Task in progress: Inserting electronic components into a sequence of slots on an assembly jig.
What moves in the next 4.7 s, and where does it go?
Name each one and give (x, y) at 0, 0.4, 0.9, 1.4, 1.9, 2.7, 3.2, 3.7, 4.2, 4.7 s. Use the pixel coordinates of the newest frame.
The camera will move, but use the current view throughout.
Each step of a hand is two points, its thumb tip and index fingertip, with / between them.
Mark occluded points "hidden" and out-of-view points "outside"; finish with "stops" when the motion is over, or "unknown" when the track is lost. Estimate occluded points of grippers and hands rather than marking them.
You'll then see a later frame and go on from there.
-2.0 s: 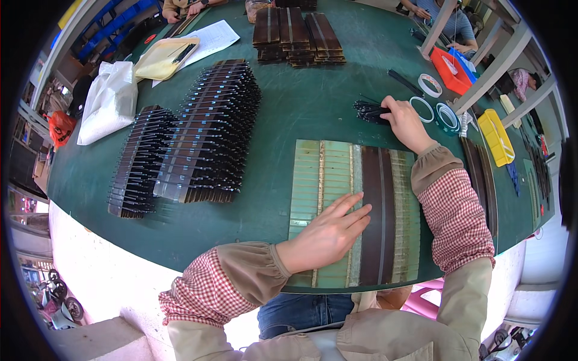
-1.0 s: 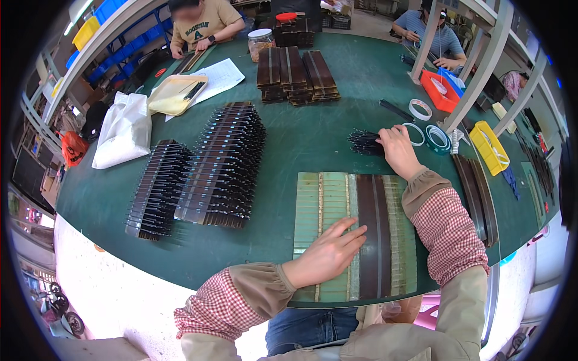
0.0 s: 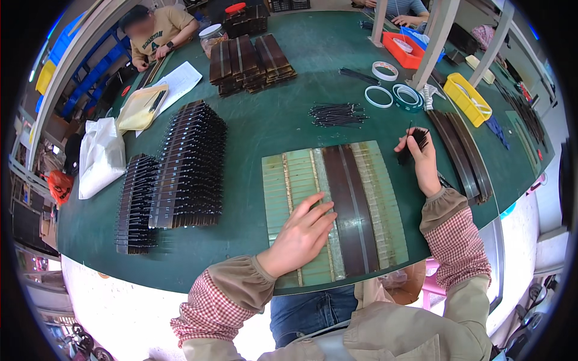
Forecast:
bundle of black wire components: (413, 144) (404, 136) (332, 116) (356, 102) (406, 135) (362, 208) (367, 220) (373, 249) (374, 253) (374, 240)
left hand: (328, 230)/(335, 216) (326, 227)/(332, 216) (328, 227)/(333, 218) (328, 227)/(333, 217) (323, 221)/(327, 212) (332, 219)/(332, 219) (327, 240)/(326, 239) (318, 284)/(322, 272) (329, 290)/(339, 270) (334, 272)/(335, 260)
right hand: (409, 135)/(405, 133) (402, 133)/(397, 131) (344, 119)/(340, 111) (357, 101)/(354, 100) (399, 134)/(391, 135) (354, 222)/(349, 220) (360, 235)/(353, 229) (373, 262)/(369, 248) (376, 257)/(377, 246) (372, 255)/(373, 250)

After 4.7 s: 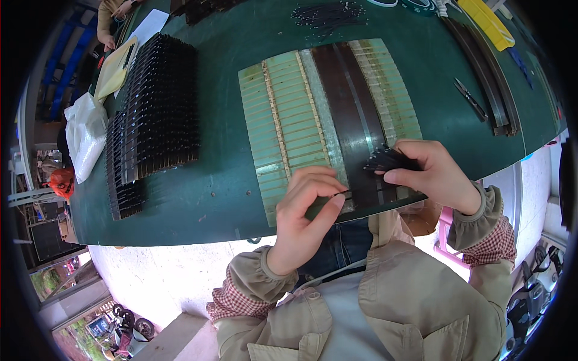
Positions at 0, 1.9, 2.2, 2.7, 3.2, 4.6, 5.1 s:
bundle of black wire components: (390, 162) (388, 157) (375, 166) (380, 152) (403, 141) (394, 134) (387, 136)
single black wire component: (354, 190) (365, 186) stops
left hand: (340, 203)/(340, 188) (334, 204)/(341, 181) (352, 191)/(351, 176) (320, 193)/(321, 180) (340, 198)/(342, 171) (334, 181)/(336, 160) (317, 173)/(318, 161)
right hand: (387, 182)/(389, 174) (389, 165)/(389, 152) (376, 185)/(372, 173) (377, 164)/(375, 149) (395, 157)/(394, 144) (389, 145)/(390, 134) (378, 147)/(380, 137)

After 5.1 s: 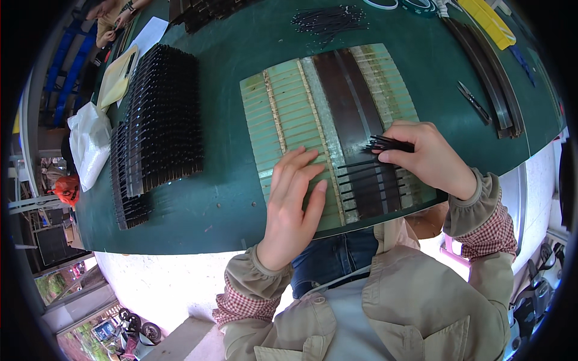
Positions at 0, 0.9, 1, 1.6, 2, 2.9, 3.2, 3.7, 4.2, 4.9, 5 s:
bundle of black wire components: (390, 145) (377, 151) (381, 141) (383, 134) (383, 137) (369, 129) (375, 126) (393, 116) (384, 125) (398, 119) (383, 135)
single black wire component: hidden (356, 168) (356, 162) (356, 155) hidden hidden hidden hidden hidden hidden hidden
left hand: (321, 184)/(322, 173) (352, 179)/(349, 163) (349, 177)/(343, 169) (315, 175)/(317, 164) (341, 189)/(345, 163) (334, 154)/(337, 157) (330, 153)/(332, 158) (314, 159)/(315, 143) (314, 170)/(318, 154) (333, 172)/(333, 148) (344, 166)/(342, 147)
right hand: (382, 157)/(383, 146) (371, 167)/(370, 155) (376, 162)/(375, 152) (378, 147)/(376, 137) (380, 146)/(381, 132) (360, 146)/(350, 136) (366, 144)/(354, 134) (387, 129)/(380, 121) (375, 140)/(369, 131) (392, 135)/(388, 128) (379, 151)/(375, 144)

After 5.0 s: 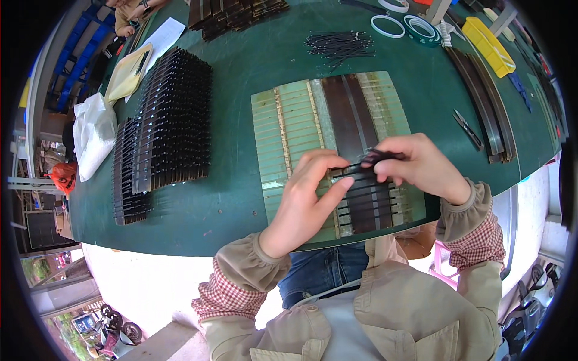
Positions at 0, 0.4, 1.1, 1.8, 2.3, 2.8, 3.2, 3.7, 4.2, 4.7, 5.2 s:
bundle of black wire components: (382, 157) (369, 161) (387, 143) (371, 144) (445, 105) (419, 103) (423, 108) (377, 127) (374, 131) (390, 123) (375, 125)
left hand: (344, 183)/(344, 166) (345, 176)/(345, 170) (321, 172)/(322, 166) (330, 187)/(336, 162) (449, 273)/(462, 256) (466, 352)/(469, 340) (454, 278)/(457, 252) (333, 155)/(334, 151) (318, 168)/(319, 153) (338, 169)/(337, 148) (322, 156)/(320, 148)
right hand: (377, 171)/(374, 164) (364, 175)/(364, 172) (376, 155)/(373, 149) (367, 154)/(366, 145) (436, 97)/(426, 99) (417, 106)/(407, 105) (417, 118)/(411, 117) (371, 146)/(369, 141) (371, 145)/(369, 137) (390, 133)/(387, 124) (372, 138)/(370, 132)

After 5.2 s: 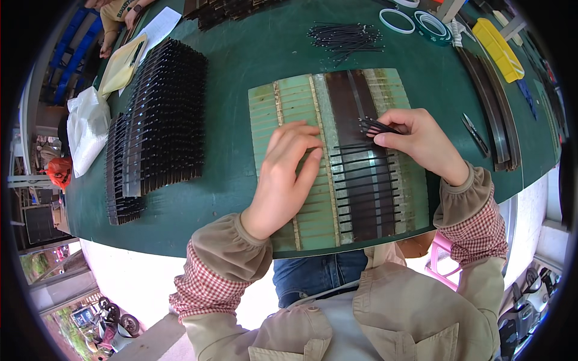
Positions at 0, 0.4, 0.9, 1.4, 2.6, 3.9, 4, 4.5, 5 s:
bundle of black wire components: (380, 127) (372, 131) (368, 130) (374, 118) (371, 113) (360, 115) (363, 111) stops
left hand: (322, 158)/(320, 150) (322, 168)/(326, 148) (345, 157)/(346, 140) (313, 153)/(315, 145) (312, 145)/(315, 134) (337, 129)/(338, 121) (330, 131)/(330, 124) (309, 136)/(312, 127) (323, 146)/(330, 124)
right hand: (376, 140)/(374, 134) (370, 143)/(369, 134) (375, 143)/(371, 140) (370, 130)/(368, 125) (370, 123)/(368, 119) (365, 125)/(363, 126) (359, 123)/(360, 125) (360, 117)/(361, 111) (361, 119)/(360, 108)

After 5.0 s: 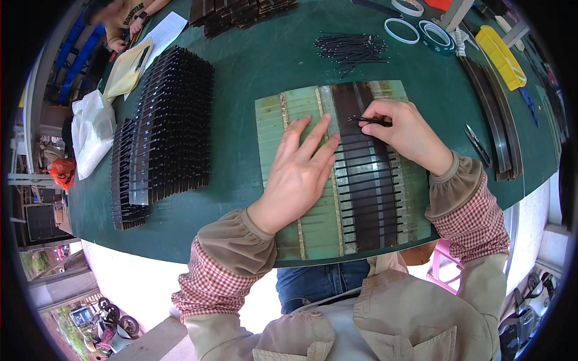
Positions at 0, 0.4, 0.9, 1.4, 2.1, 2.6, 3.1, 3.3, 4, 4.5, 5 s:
bundle of black wire components: (371, 121) (428, 89) (371, 128) (368, 113) (372, 115) (361, 113) (364, 105) (366, 103) (371, 103) (364, 95) (368, 102)
left hand: (328, 158)/(335, 136) (324, 155)/(329, 132) (345, 142)/(346, 132) (337, 140)/(338, 135) (322, 148)/(330, 130) (335, 131)/(336, 120) (312, 133)/(314, 123) (312, 134)/(313, 123) (331, 132)/(334, 116) (310, 125)/(311, 117) (322, 134)/(330, 114)
right hand: (366, 131)/(365, 120) (417, 99)/(412, 95) (381, 131)/(375, 129) (364, 127)/(361, 124) (368, 122)/(370, 113) (365, 122)/(364, 121) (365, 116)/(367, 112) (366, 114)/(367, 110) (370, 111)/(369, 106) (363, 102)/(365, 102) (369, 104)/(367, 97)

